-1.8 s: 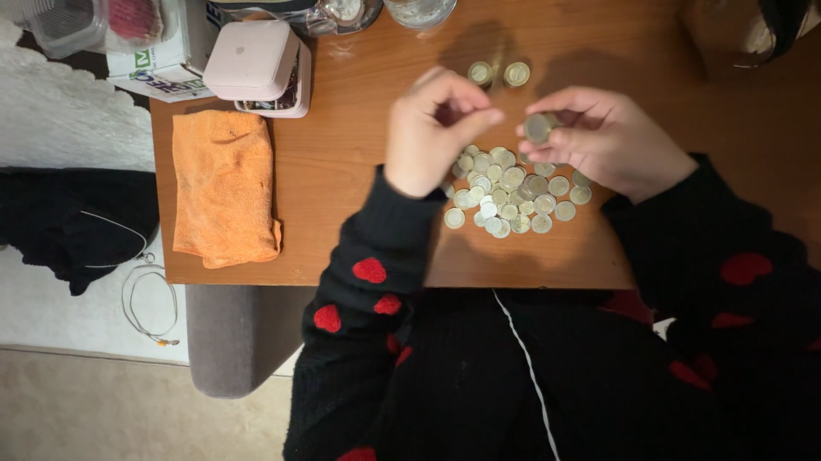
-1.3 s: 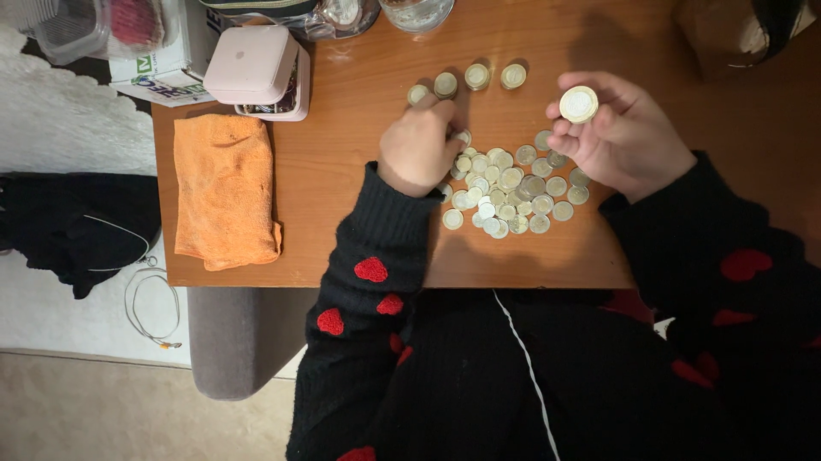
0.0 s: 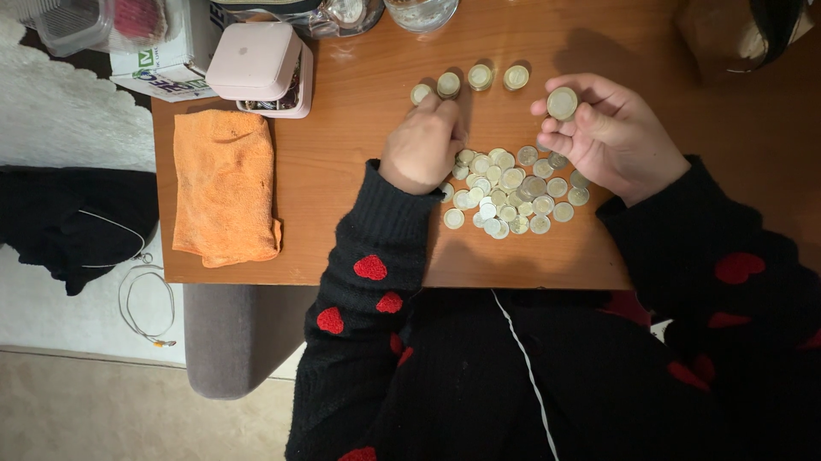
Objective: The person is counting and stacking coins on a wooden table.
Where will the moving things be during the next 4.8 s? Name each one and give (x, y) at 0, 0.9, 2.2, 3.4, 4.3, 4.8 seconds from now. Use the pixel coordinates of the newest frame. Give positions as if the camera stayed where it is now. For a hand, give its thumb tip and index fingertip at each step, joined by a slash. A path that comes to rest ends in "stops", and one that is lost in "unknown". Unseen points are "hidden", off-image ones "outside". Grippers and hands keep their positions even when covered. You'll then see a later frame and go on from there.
stack of gold-rimmed coins: (562, 104) (555, 111) (511, 137) (519, 72) stops
left hand: (453, 143)/(452, 135) (454, 141)/(460, 126) (515, 153)/(520, 121) (432, 141)/(446, 130) (454, 167)/(454, 147) (457, 163)/(459, 144)
right hand: (580, 112)/(555, 86) (569, 119)/(549, 94) (527, 164)/(518, 110) (542, 144)/(539, 124) (513, 155)/(509, 133) (521, 158)/(528, 138)

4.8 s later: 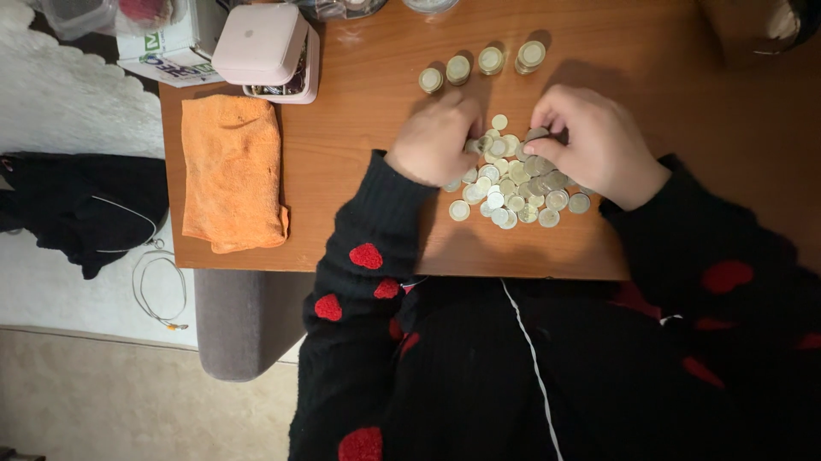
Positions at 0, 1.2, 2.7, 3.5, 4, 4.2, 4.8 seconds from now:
stack of gold-rimmed coins: hidden (548, 118) (539, 131) (560, 110) (539, 128) (541, 139) (543, 188)
left hand: (466, 154)/(469, 135) (508, 143)/(506, 133) (516, 152)/(505, 136) (508, 171)/(510, 141) (510, 137)/(504, 125) (528, 145)/(529, 135) (477, 218)/(491, 192)
right hand: (534, 151)/(541, 130) (550, 142)/(554, 99) (546, 152)/(532, 120) (569, 122)/(558, 92) (549, 146)/(534, 116) (545, 156)/(531, 133) (558, 214)/(533, 190)

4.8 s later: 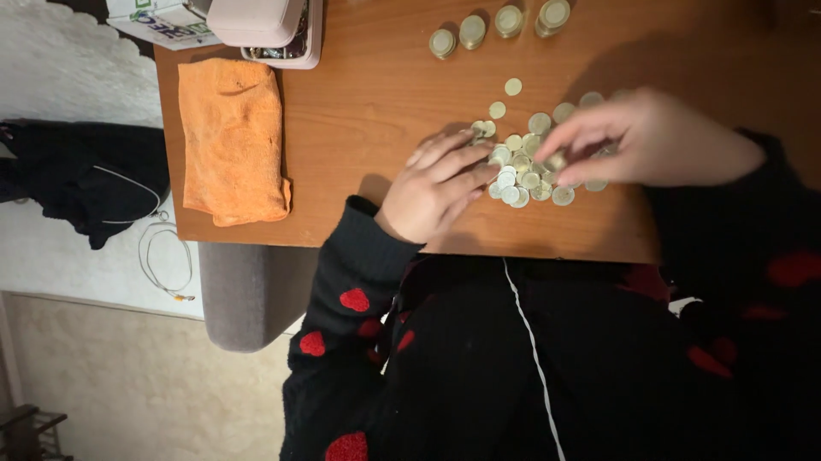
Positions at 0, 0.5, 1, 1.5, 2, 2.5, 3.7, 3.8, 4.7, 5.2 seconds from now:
stack of gold-rimmed coins: (555, 161) (550, 141) (606, 88) (575, 105) (616, 78) (583, 117) (601, 93) (601, 94) (560, 112) (551, 117)
pile of loose coins: (532, 160) (529, 150) (538, 147) (555, 163) (555, 163) (529, 144) (530, 147) (532, 151) (515, 178) (515, 178)
left hand: (482, 193)/(498, 166) (482, 162)/(492, 129) (491, 148)/(482, 124) (548, 126)/(555, 105) (512, 133)/(529, 113) (495, 200)/(508, 155) (545, 225)/(542, 164) (527, 217)/(517, 161) (482, 174)/(466, 156) (473, 174)/(476, 146)
right hand: (570, 189)/(544, 163) (565, 162)/(549, 135) (612, 106)/(602, 70) (582, 125)/(572, 89) (619, 92)/(614, 48) (583, 148)/(577, 109) (599, 116)/(597, 80) (597, 119)/(596, 83) (577, 125)/(554, 90) (566, 127)/(544, 98)

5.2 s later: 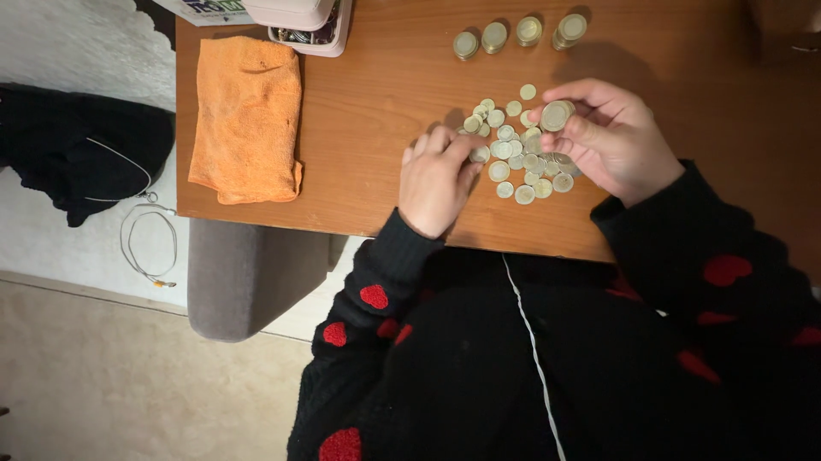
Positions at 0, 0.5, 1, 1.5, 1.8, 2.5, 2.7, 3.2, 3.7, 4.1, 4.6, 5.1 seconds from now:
stack of gold-rimmed coins: (557, 115) (543, 120) (545, 125) (549, 112) (544, 115) (543, 134) (553, 126) (551, 119) (541, 128) (563, 117) (542, 135) hidden
left hand: (477, 168)/(482, 141) (497, 145)/(487, 137) (528, 134)/(517, 123) (499, 182)/(485, 165) (491, 182)/(483, 168) (539, 133)/(530, 116) (485, 119)/(472, 113) (465, 158)/(456, 142) (505, 166)/(495, 145) (552, 127)/(556, 103) (550, 148)/(560, 114) (510, 58)/(513, 52)
right hand: (570, 125)/(551, 97) (553, 123)/(534, 98) (555, 129)/(535, 104) (561, 122)/(545, 92) (554, 127)/(540, 95) (553, 143)/(539, 116) (563, 135)/(548, 103) (563, 134)/(549, 100) (551, 134)/(535, 106) (569, 126)/(553, 102) (551, 149)/(544, 107) (575, 112)/(587, 59)

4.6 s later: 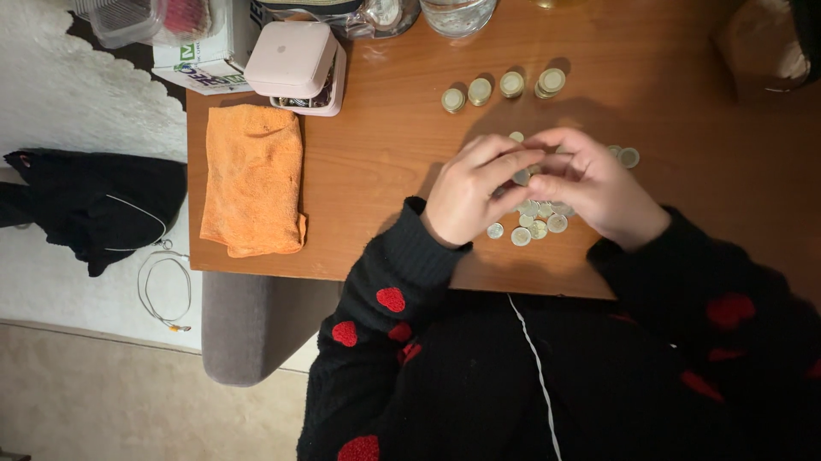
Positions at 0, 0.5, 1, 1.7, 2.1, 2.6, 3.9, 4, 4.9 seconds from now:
stack of gold-rimmed coins: (526, 172) hidden hidden hidden (505, 98) stops
left hand: (534, 184)/(541, 154) (495, 98)/(498, 93) (487, 103)/(495, 91) (492, 97)/(497, 85) (523, 151)/(530, 140) (522, 182)/(537, 167) (512, 191)/(516, 175) (510, 193)/(514, 176) (564, 138)/(577, 113)
right hand: (538, 182)/(529, 142) (556, 149)/(564, 102) (555, 149)/(566, 105) (570, 162)/(567, 144) (557, 182)/(556, 155) (571, 172)/(563, 148) (589, 181)/(584, 155) (591, 182)/(583, 154) (590, 137)/(600, 112)

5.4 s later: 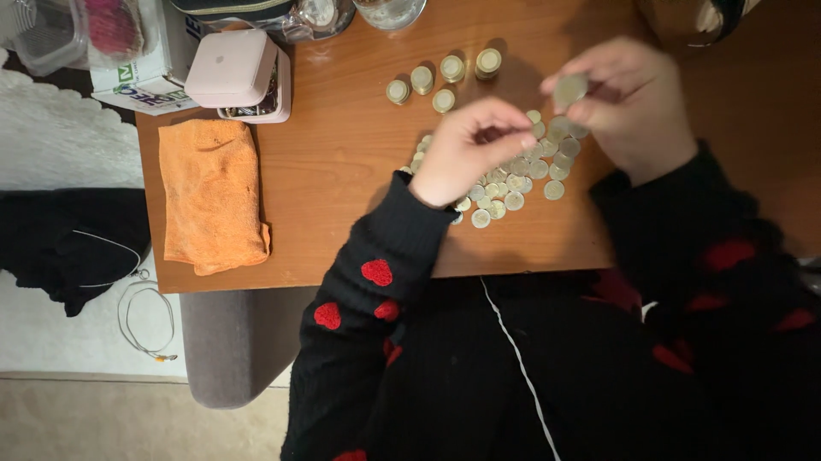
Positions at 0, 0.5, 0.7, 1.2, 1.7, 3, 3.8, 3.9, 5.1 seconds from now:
small stack of coins: (571, 90) (569, 93) (556, 108) (537, 133) (551, 107) (556, 109) (537, 130) (547, 117) (563, 100)
left hand: (530, 145)/(527, 132) (526, 163)/(529, 156) (516, 132)/(515, 114) (527, 135)/(513, 132) (509, 183)/(515, 173) (501, 199)/(514, 183) (518, 141)/(502, 139) (506, 166)/(504, 150) (515, 145)/(517, 137)
right hand: (565, 121)/(572, 76) (586, 107)/(563, 75) (566, 117)/(543, 95) (546, 152)/(525, 128) (561, 123)/(545, 94) (566, 121)/(551, 91) (545, 142)/(528, 121) (554, 131)/(539, 106) (571, 109)/(558, 84)

